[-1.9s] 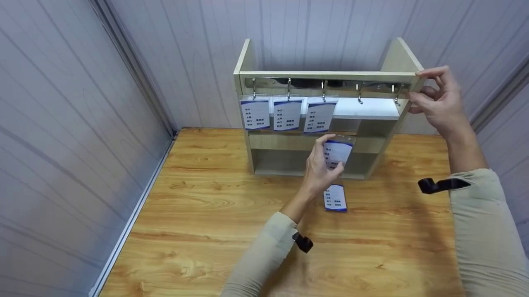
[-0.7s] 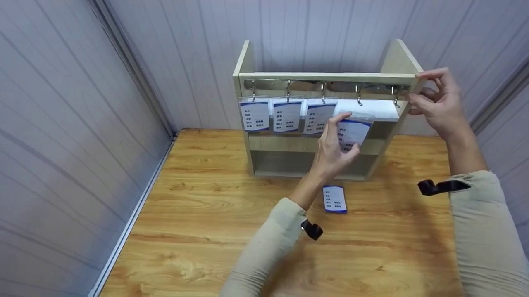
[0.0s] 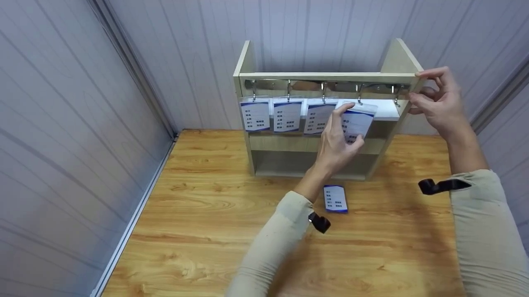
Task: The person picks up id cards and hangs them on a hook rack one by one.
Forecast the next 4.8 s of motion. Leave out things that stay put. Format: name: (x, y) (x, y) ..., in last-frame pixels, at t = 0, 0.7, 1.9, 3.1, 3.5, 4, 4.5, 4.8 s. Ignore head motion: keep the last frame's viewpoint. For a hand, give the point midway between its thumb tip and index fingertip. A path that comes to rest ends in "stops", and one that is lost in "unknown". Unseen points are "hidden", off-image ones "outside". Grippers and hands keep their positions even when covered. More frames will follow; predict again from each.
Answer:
left hand: (354, 119) (356, 117) (356, 117) (349, 131) (347, 137) (346, 143) (344, 151) (345, 157)

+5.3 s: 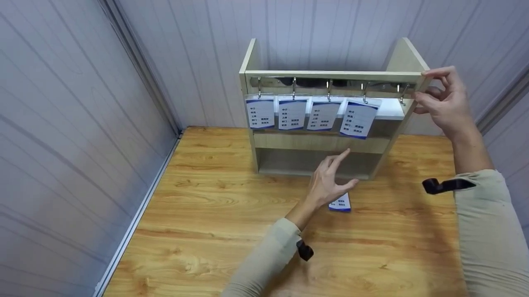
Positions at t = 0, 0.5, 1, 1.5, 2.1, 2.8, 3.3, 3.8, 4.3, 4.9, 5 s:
left hand: (351, 164) (349, 173) (345, 181) (343, 182) (339, 183) (340, 185) (342, 191) (339, 195) stops

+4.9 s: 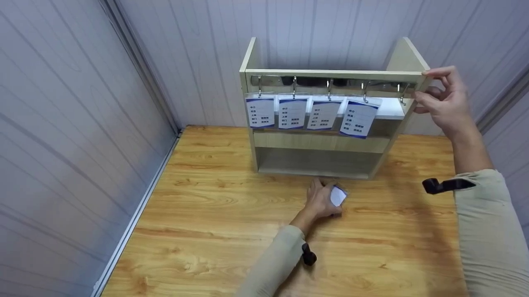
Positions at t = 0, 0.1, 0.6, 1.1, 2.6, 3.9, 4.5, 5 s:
white and blue ID card: (337, 197) (337, 197) (336, 197) (336, 196) (348, 196) (364, 176) (372, 160) (381, 147)
left hand: (337, 193) (338, 193) (336, 192) (336, 191) (347, 184) (359, 164) (367, 148) (374, 136)

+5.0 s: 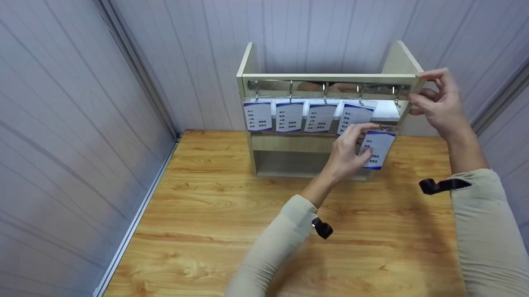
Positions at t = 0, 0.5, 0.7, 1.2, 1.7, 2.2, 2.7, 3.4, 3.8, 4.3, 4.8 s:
white and blue ID card: (377, 148) (383, 138) (386, 135) (388, 130) (393, 130) (394, 129) (390, 127) stops
left hand: (371, 137) (377, 126) (380, 124) (383, 118) (385, 116) (386, 115) (383, 115) (379, 122) (376, 130) (372, 137) (370, 147)

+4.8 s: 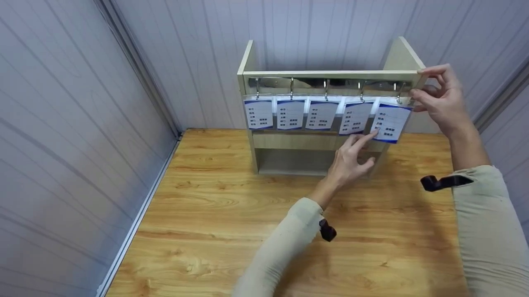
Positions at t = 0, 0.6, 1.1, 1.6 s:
left hand: (372, 144) (364, 159) (340, 167) (315, 170)

